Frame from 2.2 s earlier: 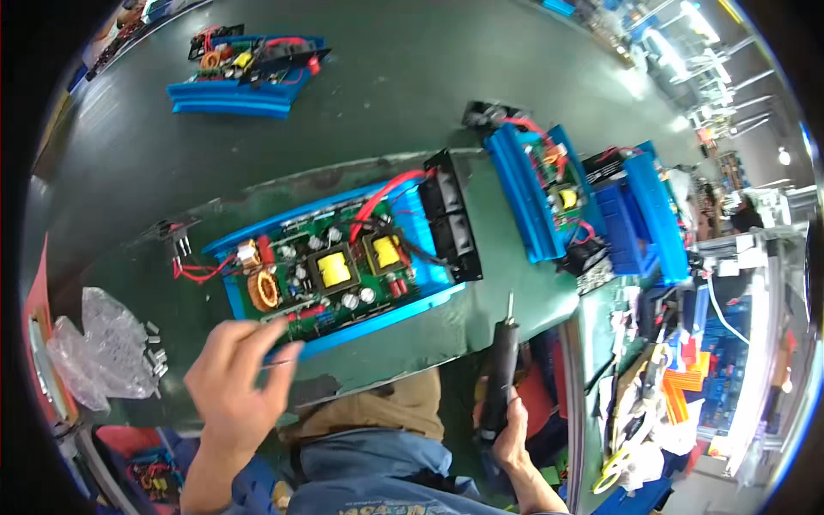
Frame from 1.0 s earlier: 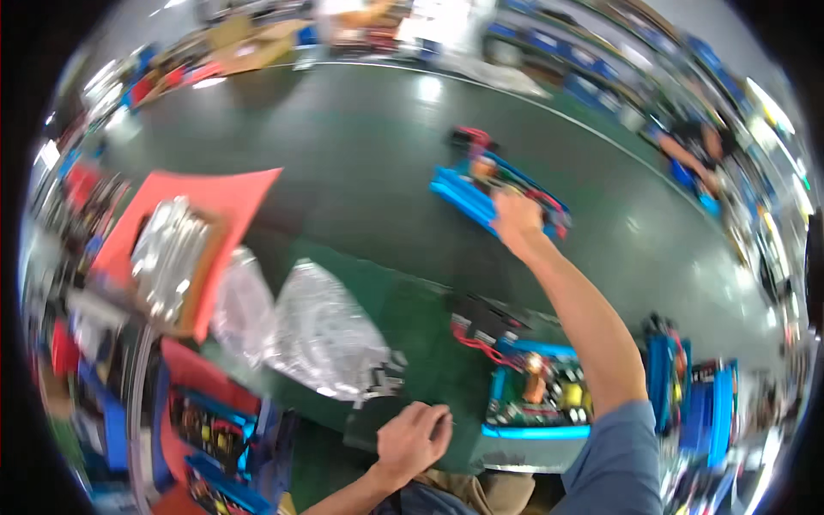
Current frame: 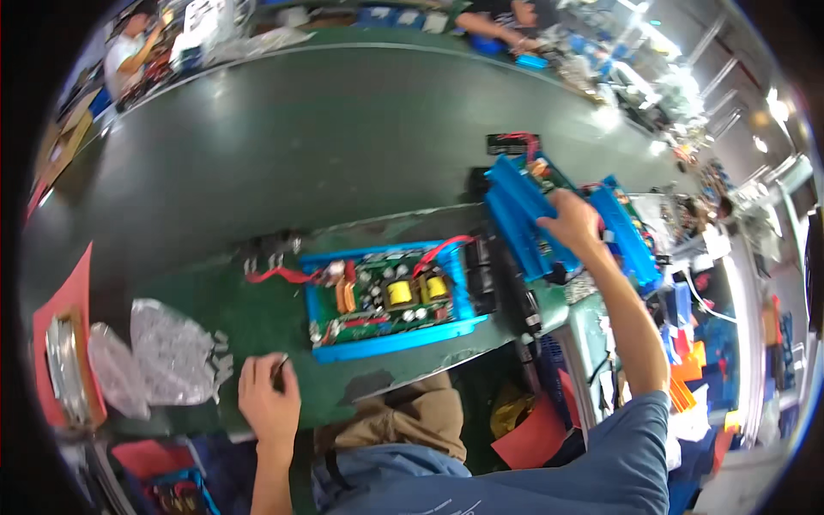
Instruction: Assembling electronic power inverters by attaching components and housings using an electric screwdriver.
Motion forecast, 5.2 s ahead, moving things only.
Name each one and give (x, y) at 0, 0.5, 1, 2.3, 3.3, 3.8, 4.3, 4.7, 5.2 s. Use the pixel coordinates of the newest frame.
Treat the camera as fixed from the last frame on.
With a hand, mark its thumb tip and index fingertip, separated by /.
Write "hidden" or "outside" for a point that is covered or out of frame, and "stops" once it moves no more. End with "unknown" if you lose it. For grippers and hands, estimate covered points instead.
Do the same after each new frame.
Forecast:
black electric screwdriver: (518, 290) (518, 290) (518, 304) (413, 407) (433, 423) (430, 421) (454, 404) (422, 404) (410, 405)
left hand: (280, 369)/(275, 361) (223, 356)/(218, 344) (219, 327)/(223, 323) (386, 315)/(388, 308) (393, 340)/(396, 330) (397, 337)/(398, 334) (350, 313)/(357, 302) (198, 325)/(195, 316) (348, 312)/(345, 300)
right hand: (539, 221)/(552, 204) (552, 263)/(556, 247) (516, 327)/(536, 308) (448, 415)/(408, 420) (463, 419)/(412, 450) (459, 424)/(412, 439) (482, 412)/(445, 422) (456, 418)/(424, 420) (438, 423)/(419, 413)

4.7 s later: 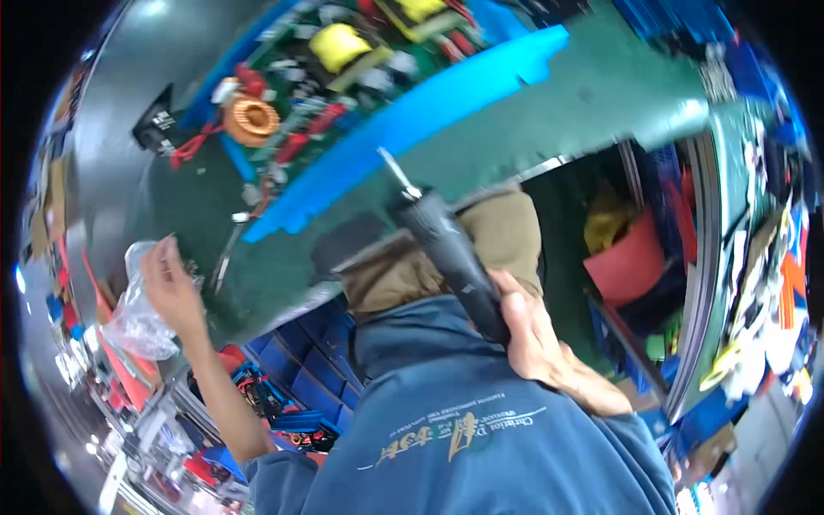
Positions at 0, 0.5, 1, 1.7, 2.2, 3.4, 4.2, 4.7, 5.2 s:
black electric screwdriver: (453, 261) (401, 258) (413, 269) (472, 295) (480, 284) (505, 252) (389, 259) (397, 275) (449, 297)
left hand: (167, 247)/(164, 239) (235, 161)/(242, 138) (305, 141)/(311, 123) (314, 216)/(337, 168) (353, 198)/(353, 159) (202, 269)/(192, 257) (225, 167)/(225, 143) (256, 158)/(257, 147) (299, 191)/(300, 185)
right hand: (511, 291)/(469, 277) (478, 300)/(454, 272) (491, 282)/(452, 317) (522, 282)/(440, 313) (522, 287)/(446, 307) (528, 286)/(491, 288) (450, 307)/(431, 274) (463, 266)/(413, 317) (479, 291)/(417, 326)

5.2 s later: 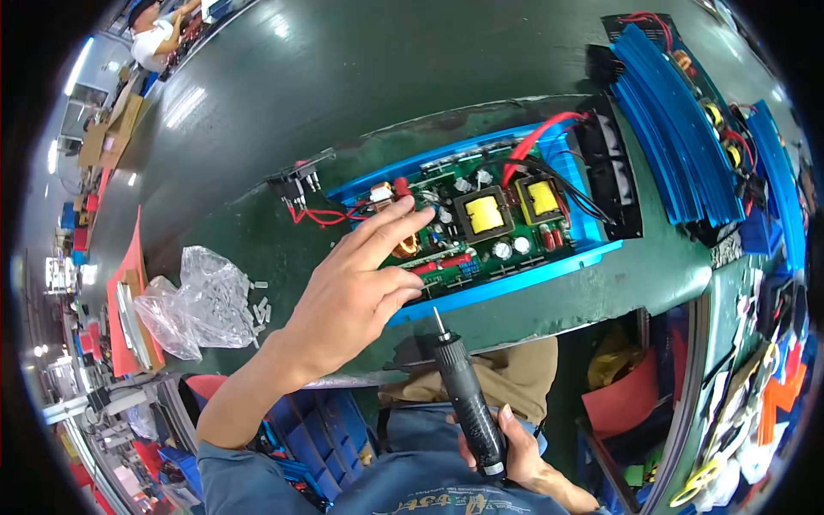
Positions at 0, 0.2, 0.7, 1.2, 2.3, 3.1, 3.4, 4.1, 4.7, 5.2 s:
blue power inverter with open circuit board: (686, 122) (686, 122) (686, 122) (686, 122) (673, 119) (398, 266) (468, 214) (486, 193) (477, 234) (427, 221)
black electric screwdriver: (469, 402) (474, 404) (474, 406) (481, 395) (636, 186) stops
left hand: (408, 295)/(410, 291) (414, 295)/(415, 289) (392, 322)/(415, 299) (428, 313)/(424, 285) (225, 139)/(227, 124) (206, 248)/(249, 213) (349, 409)/(345, 386) (410, 175)/(440, 144) (472, 306)/(429, 286) (399, 300)/(378, 291)
right hand: (509, 400)/(445, 418) (510, 402)/(448, 423) (514, 404)/(448, 421) (519, 400)/(460, 410) (666, 141)/(686, 112) (503, 328)/(495, 324) (569, 230)/(559, 227) (537, 363)/(543, 349) (601, 271)/(634, 211) (592, 221)/(608, 186)

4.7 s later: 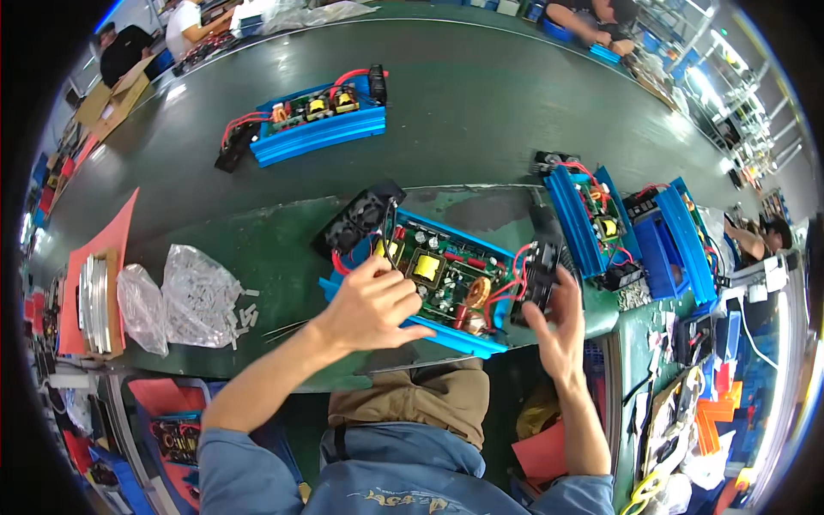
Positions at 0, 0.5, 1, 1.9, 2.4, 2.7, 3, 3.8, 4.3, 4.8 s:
blue power inverter with open circuit board: (431, 281) (396, 268) stops
black electric screwdriver: (551, 238) (551, 238) (551, 238) (551, 238) (551, 238) (551, 238) (551, 238) (528, 354) (424, 398) (433, 392)
metal tweezers: (286, 330) (296, 327) (306, 324) (291, 330) (258, 351) (315, 329) (346, 330) (320, 295) (323, 289) (330, 304)
small grey plastic sleeve: hidden hidden hidden hidden (307, 325) (382, 337) (406, 334) hidden hidden hidden
left hand: (425, 331)/(396, 312) (374, 319)/(362, 308) (304, 337)/(287, 330) (292, 340)/(282, 343) (263, 351)/(269, 341) (318, 336)/(317, 319) (358, 337)/(352, 325) (355, 299)/(356, 292) (359, 297)/(356, 284) (366, 305)/(366, 295)
right hand: (522, 311)/(549, 269) (516, 276)/(529, 251) (339, 320)/(314, 306) (235, 288)/(224, 287) (314, 322)/(304, 318) (392, 337)/(381, 327) (422, 336)/(413, 320) (508, 407)/(528, 382) (414, 440)/(428, 406) (443, 422)/(429, 414)

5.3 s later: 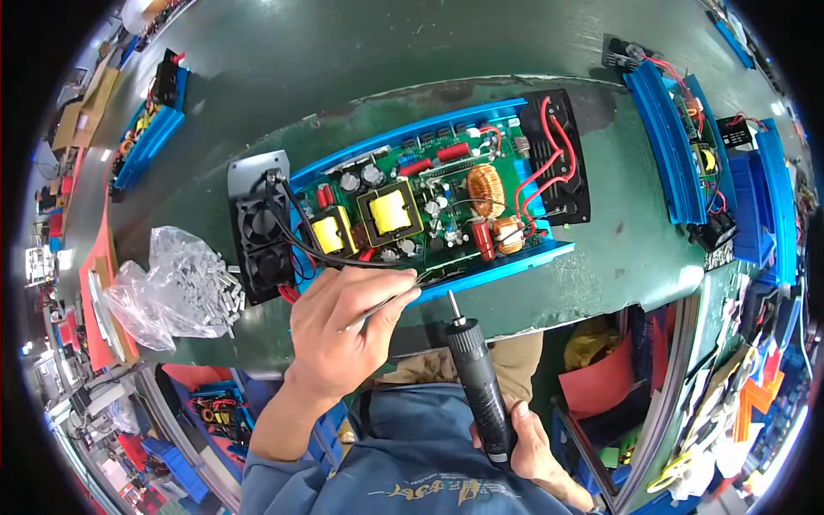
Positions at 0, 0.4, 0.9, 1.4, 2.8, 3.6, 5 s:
black electric screwdriver: (480, 386) (492, 393) (481, 384) (538, 383) hidden (649, 182) (649, 182)
metal tweezers: (384, 303) (379, 312) (381, 310) (386, 312) (315, 333) (314, 330) (305, 331)
left hand: (401, 292)/(399, 278) (409, 299)/(404, 284) (407, 291)/(404, 279) (415, 295)/(411, 288) (342, 319)/(322, 305) (341, 318)/(329, 303) (342, 320)/(329, 302)
right hand: (523, 401)/(470, 409) (534, 392)/(462, 419) (524, 399)/(470, 395) (518, 427)/(523, 398) (559, 229)/(546, 225) (537, 254)/(538, 234) (462, 256)/(459, 246)

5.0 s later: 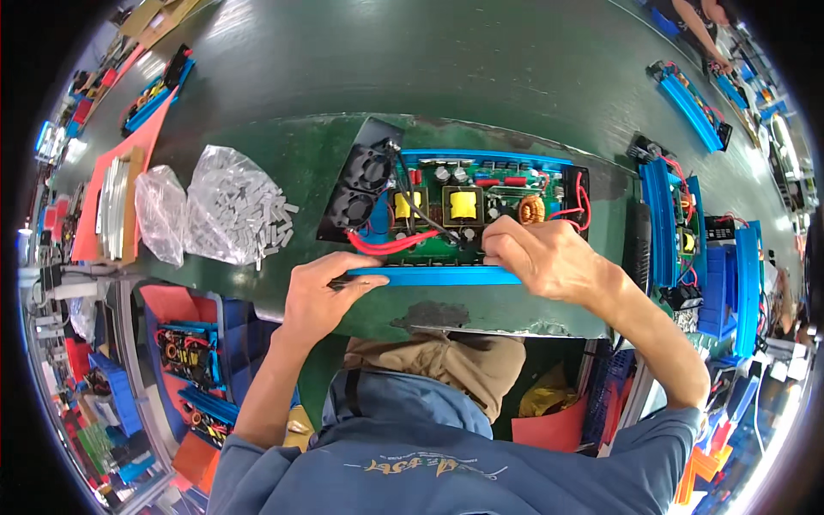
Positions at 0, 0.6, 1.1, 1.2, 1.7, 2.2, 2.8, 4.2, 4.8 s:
blue power inverter with open circuit board: (470, 215) (468, 214) (466, 212) (468, 213) (466, 215) (465, 222) (464, 219) (438, 246) (456, 224)
blue power inverter with open circuit board: (691, 107) (691, 107) (691, 107) (691, 107) (691, 107) (691, 107) (691, 107) (624, 54) (705, 127)
left hand: (375, 283)/(370, 264) (376, 283)/(370, 266) (372, 288)/(368, 269) (371, 287)/(366, 269) (372, 288)/(366, 270) (365, 291)/(360, 270) (362, 291)/(357, 270) (345, 312)/(332, 288) (360, 292)/(346, 276)
right hand: (494, 258)/(498, 246) (500, 260)/(500, 250) (500, 263)/(499, 249) (499, 262)/(497, 248) (491, 277)/(466, 261) (547, 208)/(555, 191) (578, 246)/(590, 223) (623, 82)/(633, 69) (687, 157)/(698, 147)

